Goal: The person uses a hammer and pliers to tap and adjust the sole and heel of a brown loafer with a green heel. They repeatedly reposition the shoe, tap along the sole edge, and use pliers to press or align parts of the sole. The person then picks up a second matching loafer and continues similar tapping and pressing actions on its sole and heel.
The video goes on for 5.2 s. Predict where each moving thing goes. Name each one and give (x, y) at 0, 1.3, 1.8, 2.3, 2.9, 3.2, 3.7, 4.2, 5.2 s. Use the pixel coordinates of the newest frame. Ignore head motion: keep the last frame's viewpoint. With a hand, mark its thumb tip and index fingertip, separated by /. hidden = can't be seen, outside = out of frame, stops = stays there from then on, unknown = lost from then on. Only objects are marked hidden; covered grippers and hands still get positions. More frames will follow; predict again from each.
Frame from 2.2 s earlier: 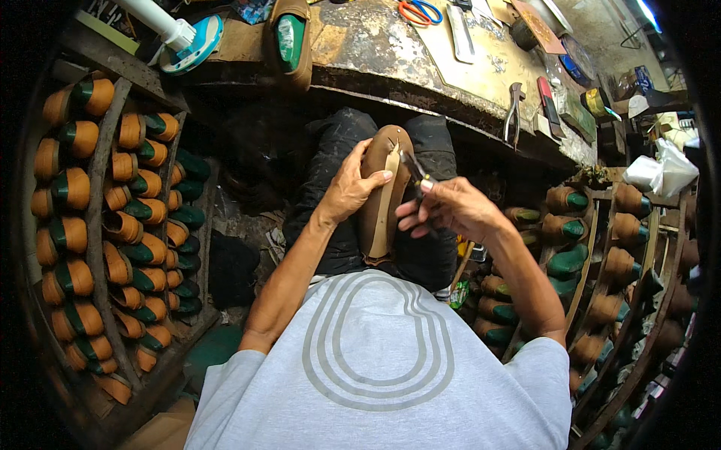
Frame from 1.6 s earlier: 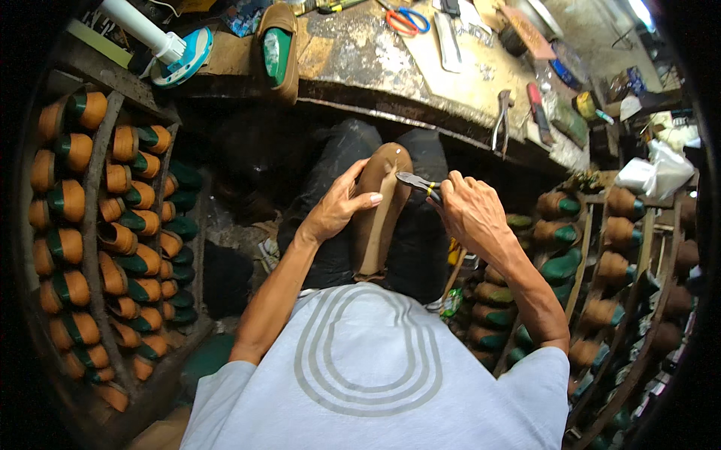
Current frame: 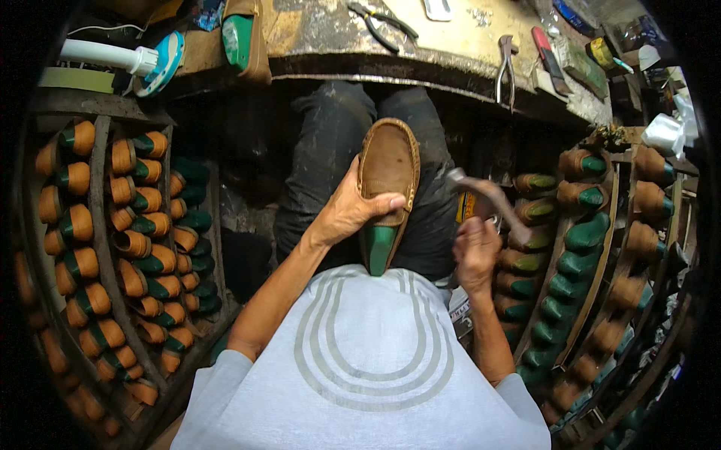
brown loafer on green last: (388, 191) (384, 195) (383, 196) (388, 194) (387, 196) (394, 198) (370, 192) (399, 135) (360, 159)
wooden-handled cobbler's hammer: (482, 208) (436, 146) (446, 149) (449, 148) (426, 64) (392, 52) (411, 89) (607, 93) (456, 138)
left hand: (405, 199)/(386, 151) (401, 181)/(388, 152) (398, 182)/(386, 156) (403, 184)/(388, 157) (406, 189)/(389, 160) (412, 190)/(394, 162) (371, 174)/(384, 165) (404, 164)/(398, 123) (381, 170)/(383, 150)
right hand: (467, 215)/(460, 227) (435, 160)/(428, 150) (444, 161)/(438, 161) (440, 160)/(436, 149) (432, 81)/(457, 93) (397, 64)/(448, 85) (425, 110)/(427, 108) (568, 126)/(550, 140) (457, 150)/(463, 133)

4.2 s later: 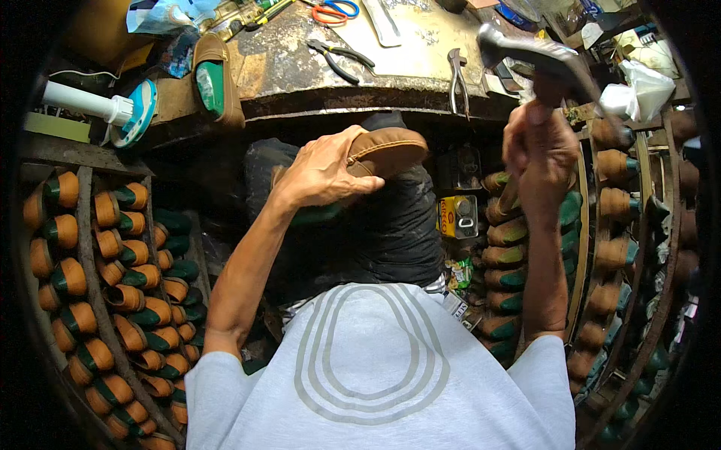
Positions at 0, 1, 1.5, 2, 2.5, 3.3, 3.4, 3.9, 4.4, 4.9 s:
brown loafer on green last: (370, 160) (336, 188) (332, 196) (349, 181) (333, 181) (310, 178) (309, 171) (333, 189) (360, 193) (387, 193)
wooden-handled cobbler's hammer: (545, 84) (420, 153) (421, 145) (431, 146) (429, 133) (408, 118) (417, 118) (448, 200) (440, 188) (466, 186)
left hand: (379, 185)/(366, 148) (358, 195)/(355, 176) (353, 197)/(355, 181) (359, 178)/(335, 156) (338, 148)/(322, 158) (329, 127)/(312, 146) (330, 121)/(314, 127) (345, 212)/(343, 170) (368, 220)/(378, 181) (390, 219)/(401, 186)
right hand: (518, 121)/(505, 136) (424, 164)/(427, 148) (409, 155)/(417, 142) (430, 156)/(437, 179) (423, 141)/(428, 161) (404, 144)/(419, 133) (409, 144)/(420, 139) (436, 207)/(433, 226) (427, 209)/(422, 199) (467, 205)/(465, 199)

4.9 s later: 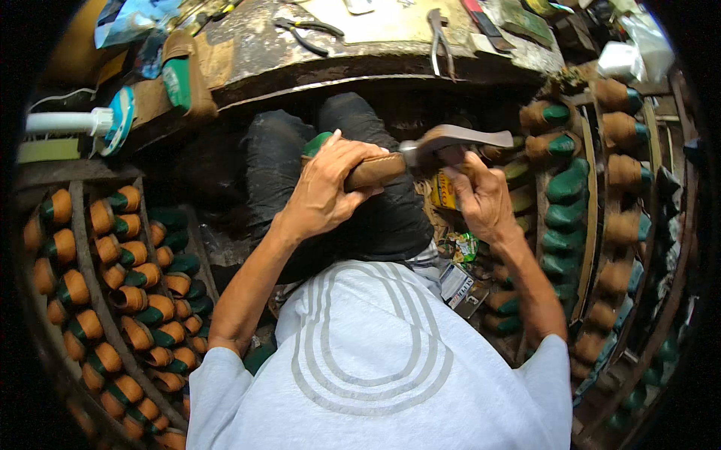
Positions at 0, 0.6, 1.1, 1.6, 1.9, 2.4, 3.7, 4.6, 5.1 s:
brown loafer on green last: (366, 168) (330, 197) (292, 147) (332, 188) (329, 182) (311, 182) (284, 204) (293, 211) (298, 218)
wooden-handled cobbler's hammer: (453, 154) (467, 197) (453, 200) stops
metal lasting pincers: (440, 42) (440, 42) (440, 42) (447, 38) (401, 125) (375, 212) (321, 226) (322, 246) (343, 254)
left hand: (372, 195)/(381, 159) (342, 237)/(343, 202) (305, 149)/(264, 89) (340, 151)/(318, 115) (315, 157)/(307, 123) (306, 159)/(290, 122) (255, 190)/(278, 171) (289, 204)/(292, 187) (310, 207)/(297, 191)
right hand: (458, 175)/(457, 169) (461, 205)/(473, 199) (466, 130)/(473, 127) (436, 40)/(451, 41) (401, 128)/(406, 138) (375, 219)/(371, 232) (326, 245)/(337, 258) (326, 273)/(347, 276) (356, 283)/(378, 288)

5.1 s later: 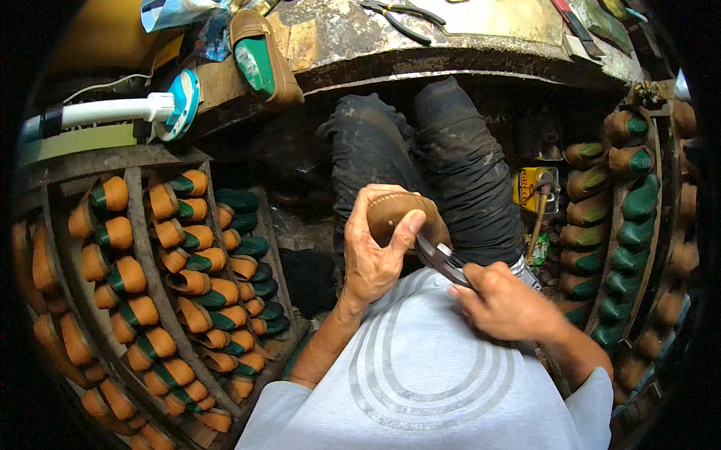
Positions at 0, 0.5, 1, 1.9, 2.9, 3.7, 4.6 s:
brown loafer on green last: (403, 223) (424, 194) (435, 188) (440, 188) (434, 188) (437, 187) (457, 186)
metal lasting pincers: (444, 262) (497, 3) outside (485, 118) (489, 170) (504, 193) (473, 220)
left hand: (420, 213)/(402, 192) (442, 158)/(425, 149) (452, 143)/(433, 141) (457, 152)/(441, 140) (447, 149)/(432, 135) (457, 172)/(431, 120) (456, 200)/(455, 141)
right hand: (452, 292)/(470, 297) (510, 77)/(525, 90) outside (464, 135)/(463, 139) (467, 194)/(475, 160) (504, 207)/(516, 196) (513, 229)/(526, 251)

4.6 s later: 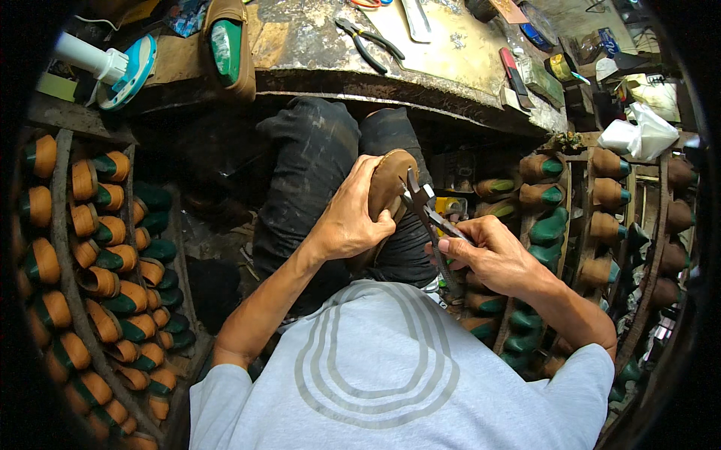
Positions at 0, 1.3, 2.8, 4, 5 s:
brown loafer on green last: (386, 202) (384, 215) (366, 205) (374, 213) (374, 203)
metal lasting pincers: (430, 219) (446, 210) (473, 45) (422, 131) (422, 161)
left hand: (385, 215)/(389, 162) (395, 156)/(422, 171) (387, 160)/(394, 145) (407, 167)/(413, 148) (399, 166)/(402, 143)
right hand: (438, 242)/(448, 262) (470, 233)/(480, 225) (470, 61)/(473, 58) (400, 153)/(402, 157) (422, 193)/(432, 184)

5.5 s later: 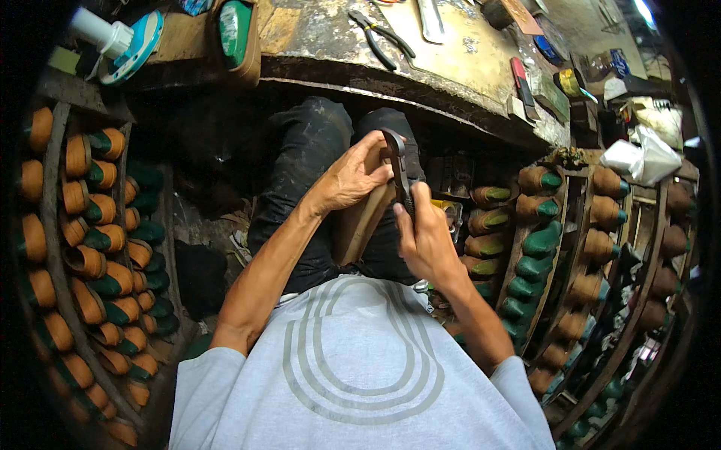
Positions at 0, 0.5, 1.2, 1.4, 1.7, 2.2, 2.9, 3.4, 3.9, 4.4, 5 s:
brown loafer on green last: (365, 211) (424, 165) (366, 199) (357, 208) (355, 211) (354, 209) (361, 197) (360, 203) (361, 206) (366, 207) (358, 205)
wooden-handled cobbler's hammer: hidden hidden (451, 232) (477, 211) (452, 180) (444, 211) (499, 134) (403, 104) (409, 164) (426, 164) (441, 170)
metal lasting pincers: (401, 180) (393, 301) (389, 289) stops
left hand: (394, 168)/(396, 141) (427, 198)/(433, 143) (398, 209)/(364, 173) (393, 211)/(370, 184) (386, 213)/(370, 188) (389, 214)/(370, 190) (386, 191)/(357, 156) (376, 182)/(361, 159) (375, 180)/(362, 160) (384, 187)/(366, 165) (374, 179)/(357, 160)
right hand: (402, 205)/(412, 194) (413, 307)/(425, 303) (448, 227)/(443, 234) (479, 210)/(467, 227) (464, 191)/(460, 217) (447, 217)/(450, 211) (483, 149)/(481, 175) (410, 110)/(440, 142) (424, 175)/(435, 157) (416, 185)/(413, 175) (423, 190)/(415, 182)

